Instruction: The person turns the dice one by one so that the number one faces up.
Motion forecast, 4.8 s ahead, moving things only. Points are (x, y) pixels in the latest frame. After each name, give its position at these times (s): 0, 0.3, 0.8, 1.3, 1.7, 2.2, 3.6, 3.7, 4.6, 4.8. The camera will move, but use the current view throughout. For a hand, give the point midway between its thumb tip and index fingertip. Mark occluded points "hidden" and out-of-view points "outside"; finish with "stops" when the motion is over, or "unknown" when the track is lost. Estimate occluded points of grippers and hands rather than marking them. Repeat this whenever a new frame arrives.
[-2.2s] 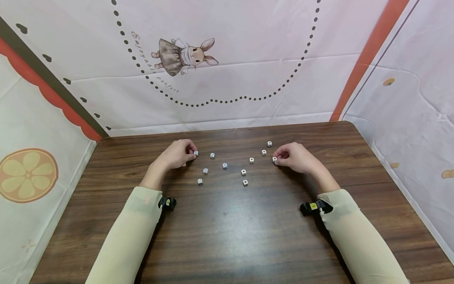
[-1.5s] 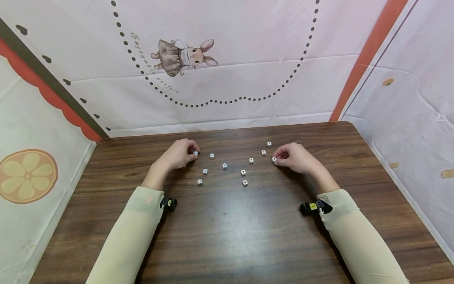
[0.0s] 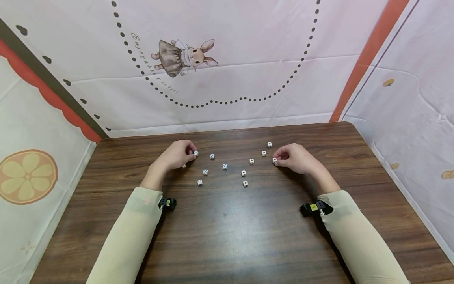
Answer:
left hand: (192, 155) (194, 153) (195, 154) (195, 152) (195, 152) (193, 154) (206, 152) (208, 154) (213, 158) (214, 159)

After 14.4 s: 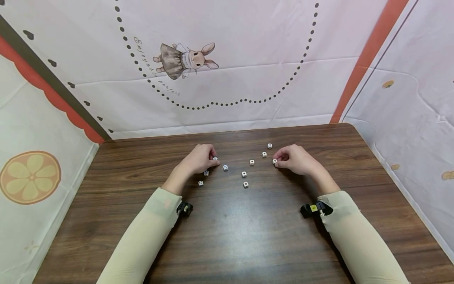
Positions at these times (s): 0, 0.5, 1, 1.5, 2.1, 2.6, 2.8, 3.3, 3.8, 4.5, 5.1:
left hand: (214, 160) (214, 161) (214, 159) (213, 160) (211, 158) (201, 164) (198, 172) (198, 183) stops

